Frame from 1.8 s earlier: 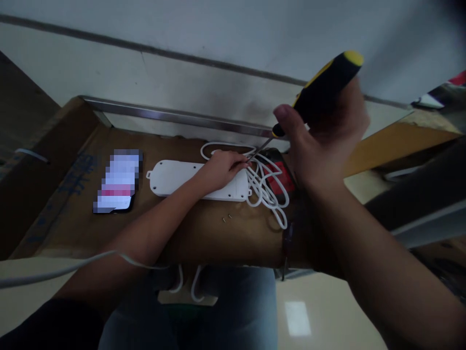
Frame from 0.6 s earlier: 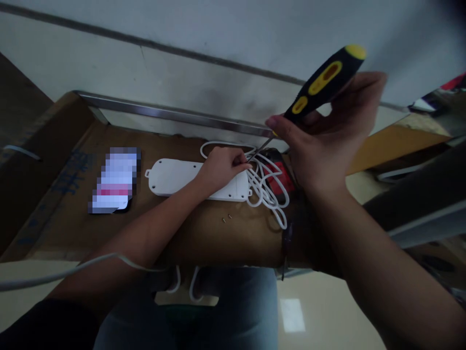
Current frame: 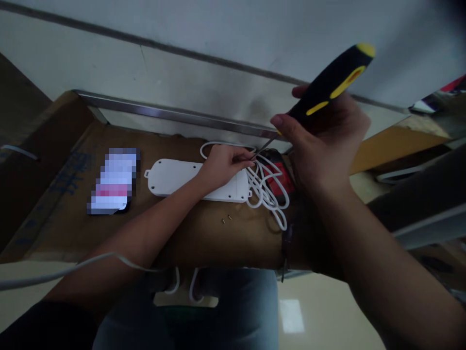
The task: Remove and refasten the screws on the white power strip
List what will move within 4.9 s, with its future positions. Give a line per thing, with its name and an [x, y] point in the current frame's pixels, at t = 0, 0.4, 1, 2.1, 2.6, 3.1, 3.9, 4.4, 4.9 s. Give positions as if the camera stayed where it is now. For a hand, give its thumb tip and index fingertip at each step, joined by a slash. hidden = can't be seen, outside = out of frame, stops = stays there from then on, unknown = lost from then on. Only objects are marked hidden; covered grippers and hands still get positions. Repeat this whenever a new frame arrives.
black and yellow screwdriver: [312, 104] [300, 96] [306, 90] [324, 105] [314, 105] [317, 102] [310, 102] [302, 102] [297, 102]
left hand: [253, 163]/[254, 160] [256, 164]/[247, 161] [256, 161]/[254, 160] [241, 185]/[241, 168] [241, 185]/[241, 167] [241, 185]/[241, 166] [241, 176]/[249, 165] [244, 166]/[244, 165] [249, 163]/[250, 163]
right hand: [270, 119]/[293, 96] [263, 125]/[281, 109] [269, 123]/[282, 103] [284, 109]/[287, 115] [268, 124]/[300, 93] [285, 109]/[295, 103] [273, 121]/[281, 107] [271, 125]/[280, 100] [275, 123]/[286, 92]

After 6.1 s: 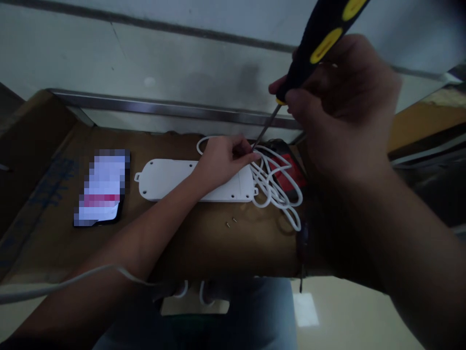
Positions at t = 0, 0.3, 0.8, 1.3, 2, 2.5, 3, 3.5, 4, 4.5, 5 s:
black and yellow screwdriver: [299, 72] [314, 73] [335, 62] [327, 60] [295, 64] [290, 58] [284, 56] [273, 58] [290, 58] [304, 63] [274, 65]
left hand: [258, 154]/[249, 156] [259, 155]/[251, 157] [233, 161]/[231, 155] [226, 171]/[226, 163] [249, 150]/[251, 151] [252, 149]/[254, 147] [248, 147]/[245, 147] [254, 147]/[235, 147] [249, 146]/[247, 147] [255, 151]/[257, 141] [261, 146]/[234, 147]
right hand: [285, 95]/[295, 64] [275, 97]/[282, 80] [308, 90]/[323, 49] [292, 90]/[304, 60] [247, 108]/[290, 97] [251, 107]/[280, 98] [255, 107]/[256, 90] [237, 123]/[263, 106] [244, 123]/[258, 84] [261, 99]/[278, 63] [252, 112]/[262, 88]

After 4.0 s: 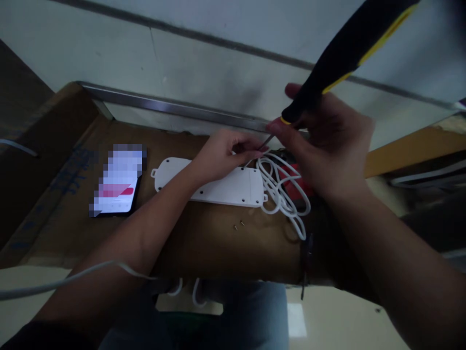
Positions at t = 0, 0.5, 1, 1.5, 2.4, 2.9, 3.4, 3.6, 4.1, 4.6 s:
black and yellow screwdriver: [319, 79] [334, 87] [305, 84] [327, 85] [341, 85] [339, 86] [339, 85] [340, 84] [338, 84] [320, 79]
left hand: [265, 154]/[262, 155] [271, 159]/[272, 150] [277, 155]/[249, 153] [268, 158]/[260, 158] [247, 185]/[245, 169] [246, 184]/[245, 168] [246, 184]/[244, 169] [246, 184]/[245, 169] [245, 184]/[245, 169] [254, 162]/[253, 166]
right hand: [267, 133]/[282, 98] [289, 114]/[307, 83] [278, 125]/[289, 103] [279, 123]/[288, 94] [292, 114]/[308, 84] [291, 114]/[308, 84] [291, 116]/[310, 81] [295, 113]/[310, 82] [292, 114]/[310, 83] [278, 126]/[308, 78]

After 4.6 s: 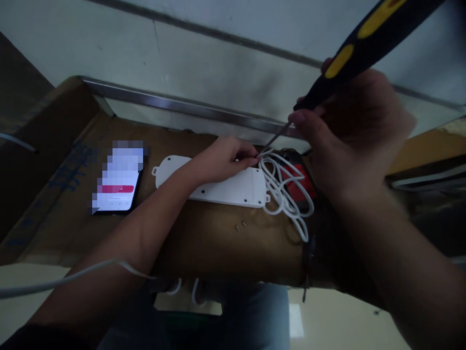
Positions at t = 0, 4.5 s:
left hand: [258, 161]/[256, 165] [247, 169]/[249, 171]
right hand: [285, 124]/[319, 74] [301, 70]/[303, 66]

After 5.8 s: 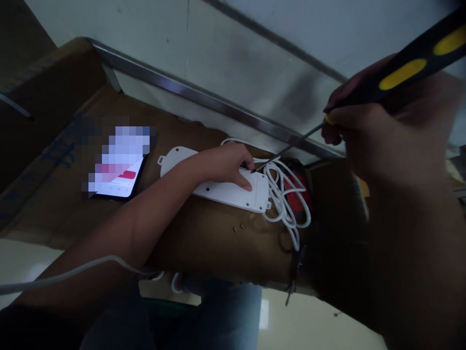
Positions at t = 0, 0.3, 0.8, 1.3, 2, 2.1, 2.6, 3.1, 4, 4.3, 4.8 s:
black and yellow screwdriver: [364, 93] [360, 95] [357, 94] [356, 94] stops
right hand: [325, 117]/[333, 107] [324, 117]/[332, 105] [320, 114]/[328, 107] [317, 115]/[328, 108] [311, 113]/[325, 111] [308, 111]/[325, 110] [316, 109]/[323, 111] [316, 111]/[323, 111] [317, 107]/[324, 110] [316, 109]/[323, 109] [315, 111]/[322, 111]

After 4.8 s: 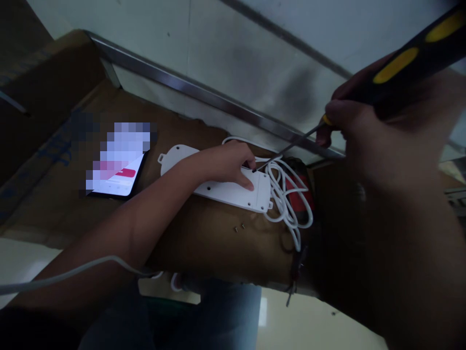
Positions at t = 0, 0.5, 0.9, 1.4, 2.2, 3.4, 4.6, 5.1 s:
black and yellow screwdriver: [363, 89] [364, 89] [362, 90] [360, 90] [362, 91] [362, 93] [376, 100] [371, 102]
right hand: [323, 108]/[328, 109] [316, 95]/[341, 105] [309, 107]/[335, 115] [317, 106]/[327, 106] [322, 101]/[328, 105] [321, 101]/[327, 112] [334, 92]/[346, 115] [321, 95]/[338, 116]

